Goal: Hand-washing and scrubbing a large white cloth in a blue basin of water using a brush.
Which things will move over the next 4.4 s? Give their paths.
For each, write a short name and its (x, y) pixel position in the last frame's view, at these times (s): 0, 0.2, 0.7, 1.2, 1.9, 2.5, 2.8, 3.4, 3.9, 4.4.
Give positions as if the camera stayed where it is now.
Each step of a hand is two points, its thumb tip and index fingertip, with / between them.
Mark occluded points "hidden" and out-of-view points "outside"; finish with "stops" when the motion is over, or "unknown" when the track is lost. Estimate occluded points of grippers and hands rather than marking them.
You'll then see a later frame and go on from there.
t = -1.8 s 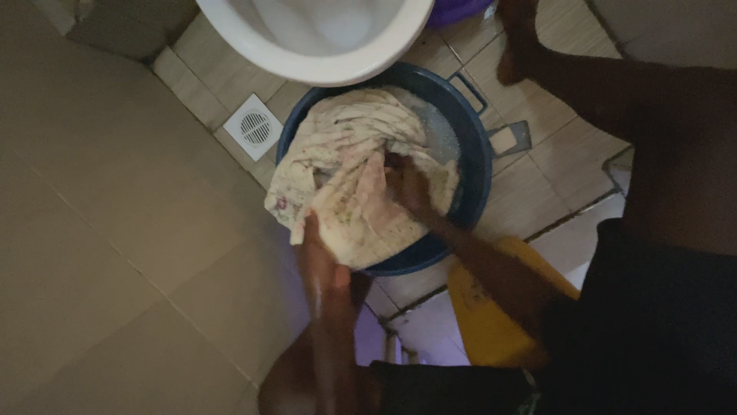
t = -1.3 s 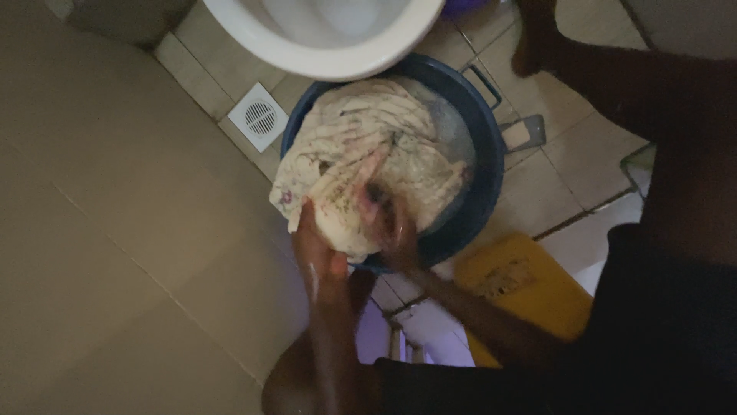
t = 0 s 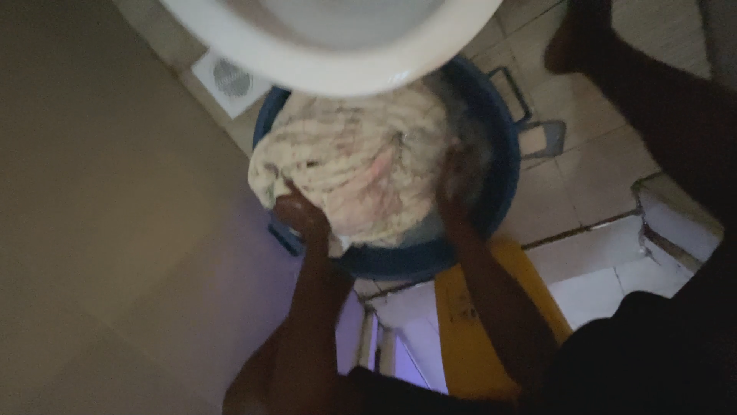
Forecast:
large white cloth: (351, 164) (349, 169) (366, 164) (371, 170) (361, 173) (359, 172) (372, 161) (368, 175) (370, 172) (361, 178)
black and red scrubbing brush: (456, 164) (451, 185) (358, 191) (391, 246) (474, 185) (374, 231) (407, 216) (398, 220) (436, 211) (441, 196)
left hand: (293, 176)/(299, 200) (295, 189)/(302, 213) (305, 191)/(320, 214) (318, 191)/(331, 215) (311, 192)/(330, 216) (306, 193)/(328, 211) (319, 178)/(331, 196) (313, 194)/(330, 209) (315, 194)/(328, 211) (307, 197)/(322, 214)
right hand: (447, 150)/(466, 155) (437, 176)/(453, 174) (350, 207)/(363, 178) (392, 255)/(399, 231) (459, 201)/(465, 177) (370, 233)/(377, 207) (400, 230)/(412, 216) (392, 236)/(403, 212) (430, 238)/(440, 219) (435, 244)/(428, 230)

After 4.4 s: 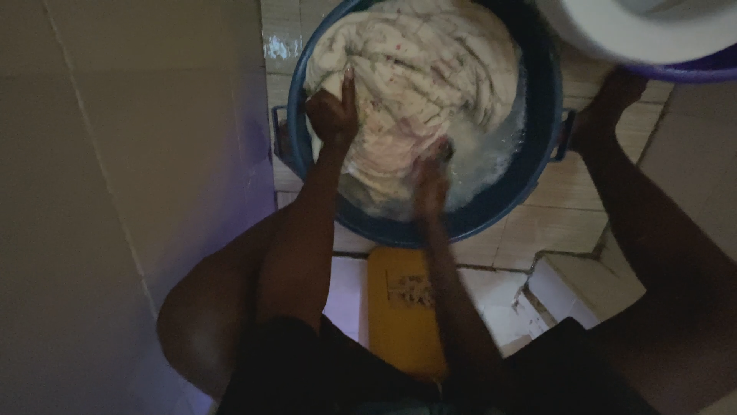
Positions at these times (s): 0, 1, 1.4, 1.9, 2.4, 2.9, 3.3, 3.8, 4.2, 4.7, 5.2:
large white cloth: (409, 92) (411, 134) (441, 240) (446, 120) (418, 93) (403, 96) (410, 195) (406, 161) (405, 142) (413, 149) (415, 144)
black and red scrubbing brush: (440, 152) (533, 190) (685, 206) (651, 93) (493, 65) (479, 20) (452, 160) (538, 93) (430, 109) (425, 156) (563, 162)
left hand: (351, 76)/(343, 104) (364, 163)/(344, 160) (403, 312)/(392, 274) (363, 73)/(357, 59) (396, 63)/(368, 30) (412, 145)/(400, 133) (425, 304)/(407, 294) (323, 149)/(295, 142) (364, 153)/(365, 142) (396, 209)/(396, 178) (353, 138)/(349, 108)
right hand: (409, 190)/(414, 175) (492, 196)/(510, 189) (645, 197)/(642, 197) (598, 106)/(654, 79) (487, 66)/(527, 56) (475, 29)/(508, 7) (446, 182)/(453, 163) (503, 116)/(540, 92) (419, 126)/(436, 101) (410, 170)/(416, 144) (525, 178)/(530, 171)

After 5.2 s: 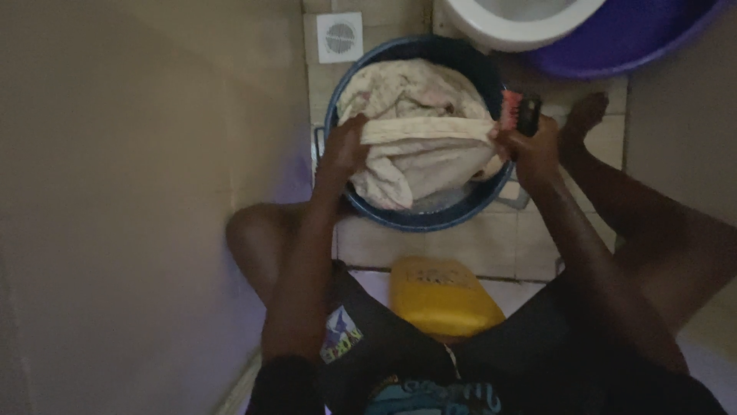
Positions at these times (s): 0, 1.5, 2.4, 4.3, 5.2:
large white cloth: (417, 133) (402, 133) (398, 119) (415, 116) (402, 119)
black and red scrubbing brush: (521, 113) (453, 105) (422, 95) (405, 151) (392, 152)
pale bar of soap: (509, 191) (509, 191) (509, 191) (457, 91) (451, 85)
left hand: (373, 145)/(369, 125) (363, 110)/(363, 120) (335, 108)/(342, 130) (414, 122)/(411, 133) (388, 125)/(399, 144)
right hand: (497, 131)/(501, 129) (448, 105)/(449, 96) (404, 105)/(420, 115) (448, 83)/(454, 87) (423, 86)/(434, 80)

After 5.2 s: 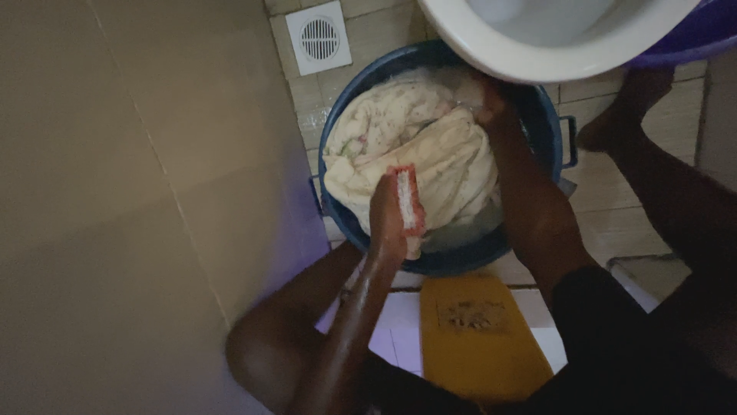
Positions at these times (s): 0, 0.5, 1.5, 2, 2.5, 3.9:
large white cloth: (412, 156) (424, 146) (416, 158) (415, 151) (412, 169) (429, 187)
black and red scrubbing brush: (407, 199) (391, 192) (420, 198) (408, 195) (392, 179) (424, 147)
pale bar of soap: (470, 92) (405, 196) hidden hidden hidden (564, 204)
left hand: (396, 173)/(414, 182) (379, 172)/(403, 160) (415, 165)/(421, 168) (393, 168)/(399, 176) (376, 161)/(384, 169) (352, 222)/(352, 226)
right hand: (433, 102)/(447, 85) (378, 201)/(394, 172) (494, 101)/(494, 93) (412, 170)/(397, 163) (460, 105)/(440, 99) (402, 169)/(418, 152)

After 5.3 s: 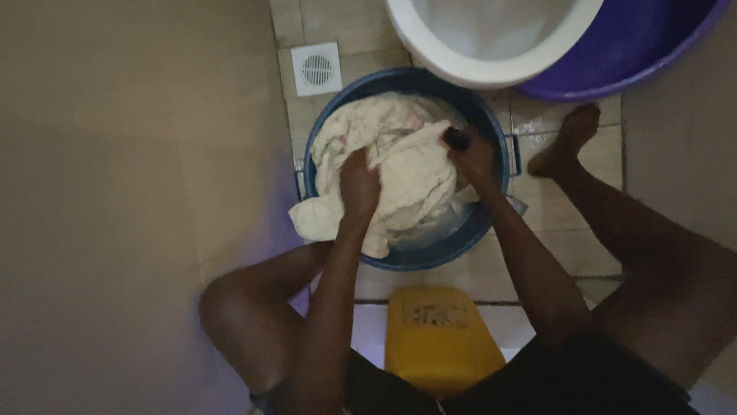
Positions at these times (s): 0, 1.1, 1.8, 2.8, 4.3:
large white cloth: (391, 171) (412, 171) (387, 152) (403, 161) (412, 165)
black and red scrubbing brush: (455, 138) (553, 114) (454, 120) (384, 146) (367, 162)
left hand: (373, 164)/(365, 148) (356, 197)/(350, 190) (356, 166)/(344, 164) (339, 158)/(346, 172) (347, 158)/(350, 172)
right hand: (447, 145)/(462, 130) (524, 109)/(544, 99) (441, 112)/(449, 114) (367, 149)/(383, 143) (384, 149)/(383, 141)

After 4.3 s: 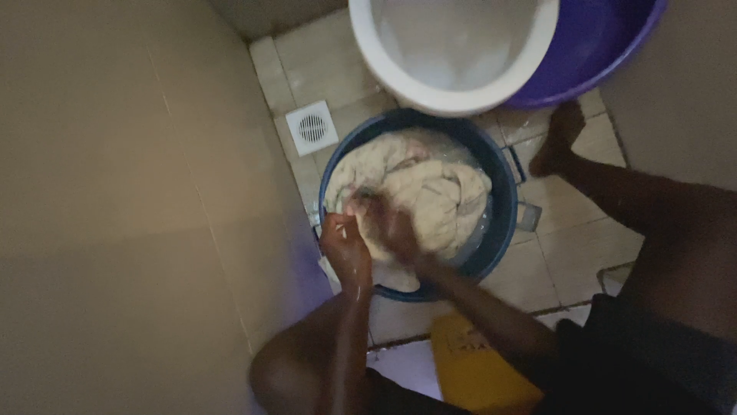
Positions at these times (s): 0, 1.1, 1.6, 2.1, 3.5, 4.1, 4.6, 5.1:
large white cloth: (409, 202) (394, 202) (402, 199) (445, 229) (393, 196) (392, 188) (384, 195) (377, 196)
black and red scrubbing brush: (366, 205) (465, 203) (484, 205) (574, 206) (456, 163) (377, 212) (421, 153) (380, 209)
left hand: (347, 208)/(353, 220) (416, 184)/(404, 168) (390, 178)/(390, 177) (422, 256)/(416, 271) (367, 221)/(366, 227) (352, 222)/(350, 226) (344, 199)/(346, 204) (347, 200)/(349, 204)
right hand: (379, 191)/(377, 183) (454, 207)/(467, 202) (466, 217)/(473, 202) (562, 208)/(564, 178) (437, 164)/(443, 156) (380, 220)/(380, 200) (412, 184)/(415, 166) (392, 183)/(405, 190)

